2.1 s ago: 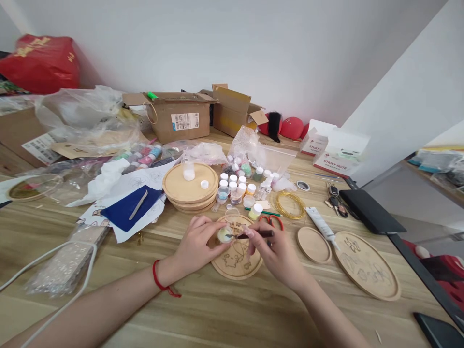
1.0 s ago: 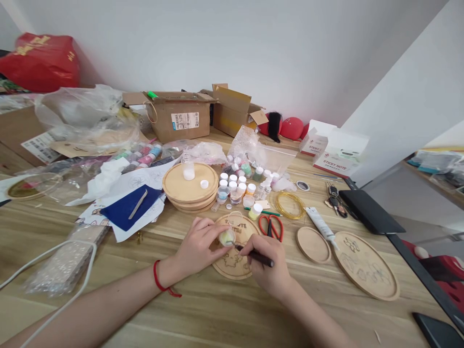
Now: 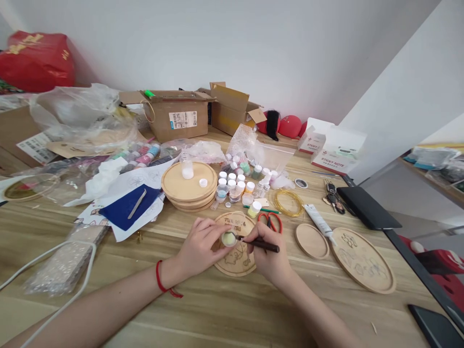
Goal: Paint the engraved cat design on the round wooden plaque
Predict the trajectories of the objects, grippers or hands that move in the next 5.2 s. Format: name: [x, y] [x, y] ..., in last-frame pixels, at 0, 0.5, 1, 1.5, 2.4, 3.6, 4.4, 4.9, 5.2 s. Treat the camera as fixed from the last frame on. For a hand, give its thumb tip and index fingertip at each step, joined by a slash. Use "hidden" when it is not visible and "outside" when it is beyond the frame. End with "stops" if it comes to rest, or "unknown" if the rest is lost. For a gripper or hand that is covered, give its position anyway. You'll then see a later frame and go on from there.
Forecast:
dark-handled palette knife: [257, 244] [254, 245] [251, 252] [256, 233] [250, 264] [254, 268] [255, 233] [250, 230] [253, 240]
left hand: [233, 244]/[233, 229] [233, 244]/[234, 228] [232, 242]/[233, 227] [231, 239]/[232, 225] [228, 237]/[229, 224] [237, 252]/[233, 238] [231, 242]/[231, 227] stops
right hand: [254, 246]/[247, 249] [255, 247]/[247, 250] [252, 252]/[245, 253] [258, 240]/[257, 234] [241, 253]/[240, 265] [252, 257]/[247, 271] [257, 245]/[250, 234] [265, 253]/[242, 228] [263, 255]/[255, 254]

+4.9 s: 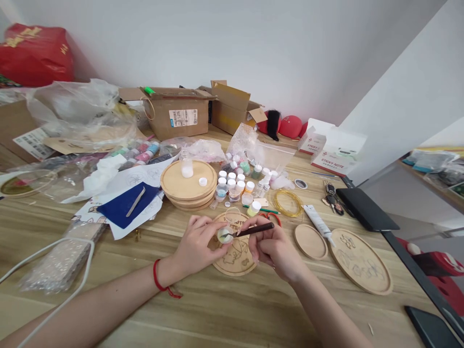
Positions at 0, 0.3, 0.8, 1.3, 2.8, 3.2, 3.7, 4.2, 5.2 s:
dark-handled palette knife: [249, 230] [252, 240] [254, 243] [252, 241] [255, 244] [255, 239] [254, 244] [257, 242] [253, 226]
right hand: [264, 253]/[241, 228] [262, 255]/[254, 254] [261, 257]/[257, 262] [261, 256]/[255, 260] [264, 259]/[255, 262] [265, 255]/[253, 256] [263, 257]/[251, 257] [263, 256]/[250, 256] [259, 245]/[250, 232]

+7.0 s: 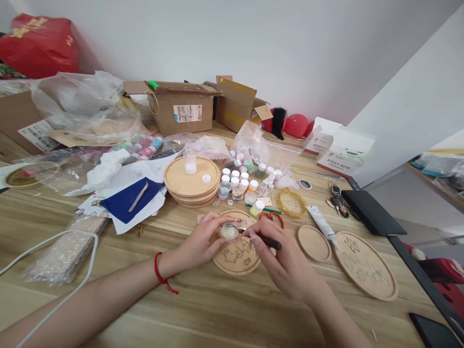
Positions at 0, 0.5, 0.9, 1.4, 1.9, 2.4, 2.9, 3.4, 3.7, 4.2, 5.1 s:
small jar of pale yellow paint: [229, 232] [228, 231] [229, 232] [228, 248] [230, 253] [228, 249] [225, 242] [227, 237] [226, 240] [227, 238] [228, 235]
dark-handled palette knife: [257, 237] [258, 229] [261, 232] [257, 255] [257, 270] [255, 256] [252, 254] [253, 252] [253, 249] [254, 241] [254, 248]
left hand: [231, 240]/[236, 222] [231, 240]/[234, 223] [233, 243]/[233, 224] [230, 258]/[233, 241] [231, 262]/[232, 246] [230, 256]/[231, 240] [229, 250]/[228, 234] [229, 246]/[230, 230] [231, 247]/[230, 230] [232, 247]/[230, 231] [231, 240]/[229, 226]
right hand: [253, 236]/[246, 243] [258, 212]/[253, 228] [257, 222]/[249, 236] [247, 250]/[245, 262] [248, 261]/[249, 282] [245, 253]/[243, 264] [241, 255]/[237, 257] [244, 252]/[240, 255] [245, 250]/[240, 255] [249, 240]/[245, 248] [246, 246]/[244, 255]

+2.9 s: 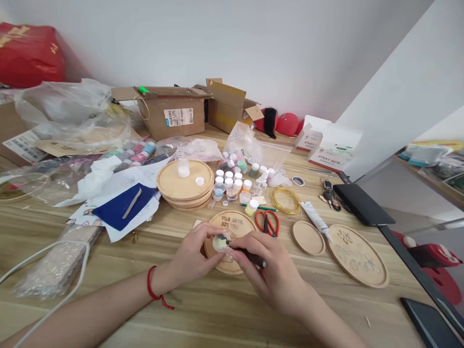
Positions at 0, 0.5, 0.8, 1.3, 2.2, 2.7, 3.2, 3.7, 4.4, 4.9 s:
small jar of pale yellow paint: [220, 243] [222, 238] [222, 241] [222, 239] [224, 235] [221, 235] [222, 231] [222, 234] [220, 233] [219, 227]
dark-handled palette knife: [245, 252] [246, 250] [246, 247] [247, 240] [247, 247] [246, 239] [246, 238] [244, 241] [248, 246] [246, 233]
left hand: [225, 250]/[222, 235] [225, 246]/[225, 231] [226, 247]/[225, 231] [228, 247]/[225, 231] [226, 240]/[223, 227] [225, 240]/[223, 226] [226, 237]/[223, 224] [227, 240]/[224, 225] [223, 239]/[222, 224] [224, 235]/[219, 219]
right hand: [234, 254]/[231, 256] [238, 251]/[234, 254] [238, 249]/[234, 254] [242, 238]/[238, 247] [240, 245]/[238, 254] [240, 243]/[233, 243] [240, 242]/[234, 242] [237, 245]/[231, 243] [240, 250]/[232, 243] [239, 238]/[233, 231]

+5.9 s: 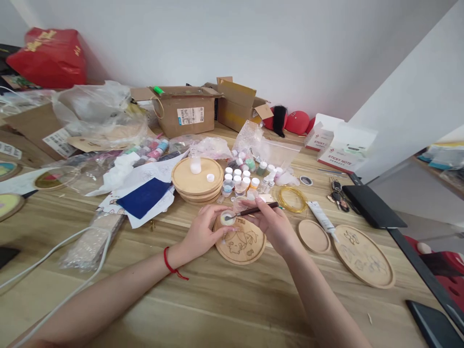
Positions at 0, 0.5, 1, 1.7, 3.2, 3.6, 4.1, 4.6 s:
small jar of pale yellow paint: [228, 218] [249, 219] [249, 219] [249, 219] [249, 219] [249, 219] [249, 219] [239, 223]
dark-handled palette knife: [252, 211] [267, 207] [270, 208] [272, 209] [275, 208] [277, 212] [265, 218] [265, 223]
crumpled white tissue: [120, 171] [120, 171] [124, 165] [188, 247] [198, 232] [175, 208] [170, 227] [170, 227]
left hand: [233, 228]/[228, 209] [161, 167]/[138, 160] [127, 162]/[126, 161] [211, 276]/[218, 256] [222, 243]/[227, 238] [190, 213]/[193, 212] [246, 249]/[241, 219] [241, 229]/[239, 213]
right hand: [256, 196]/[244, 202] [269, 190]/[256, 199] [270, 192]/[260, 200] [274, 191]/[261, 201] [278, 190]/[267, 198] [280, 195]/[266, 204] [270, 198]/[255, 209] [264, 215]/[259, 218]

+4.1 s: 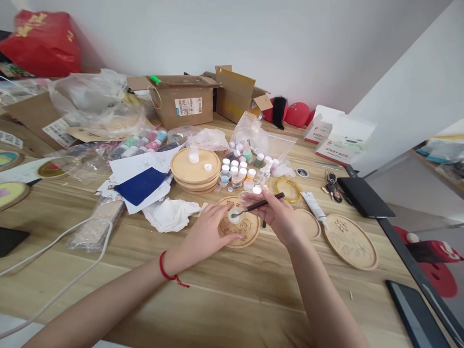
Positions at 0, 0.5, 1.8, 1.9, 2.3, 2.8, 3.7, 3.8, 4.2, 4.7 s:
small jar of pale yellow paint: [234, 216] [232, 210] [229, 210] [229, 210] [226, 206] stops
dark-handled palette knife: [257, 205] [257, 209] [260, 212] [261, 214] [273, 221] [272, 225] stops
left hand: [239, 234]/[235, 207] [236, 216]/[234, 202] [232, 214]/[230, 204] [232, 214]/[230, 202] [230, 210]/[228, 200] stops
right hand: [262, 186]/[248, 197] [256, 202]/[252, 206] [268, 205]/[258, 210] [271, 206]/[260, 210] [282, 215]/[271, 219] [282, 219]/[273, 224] stops

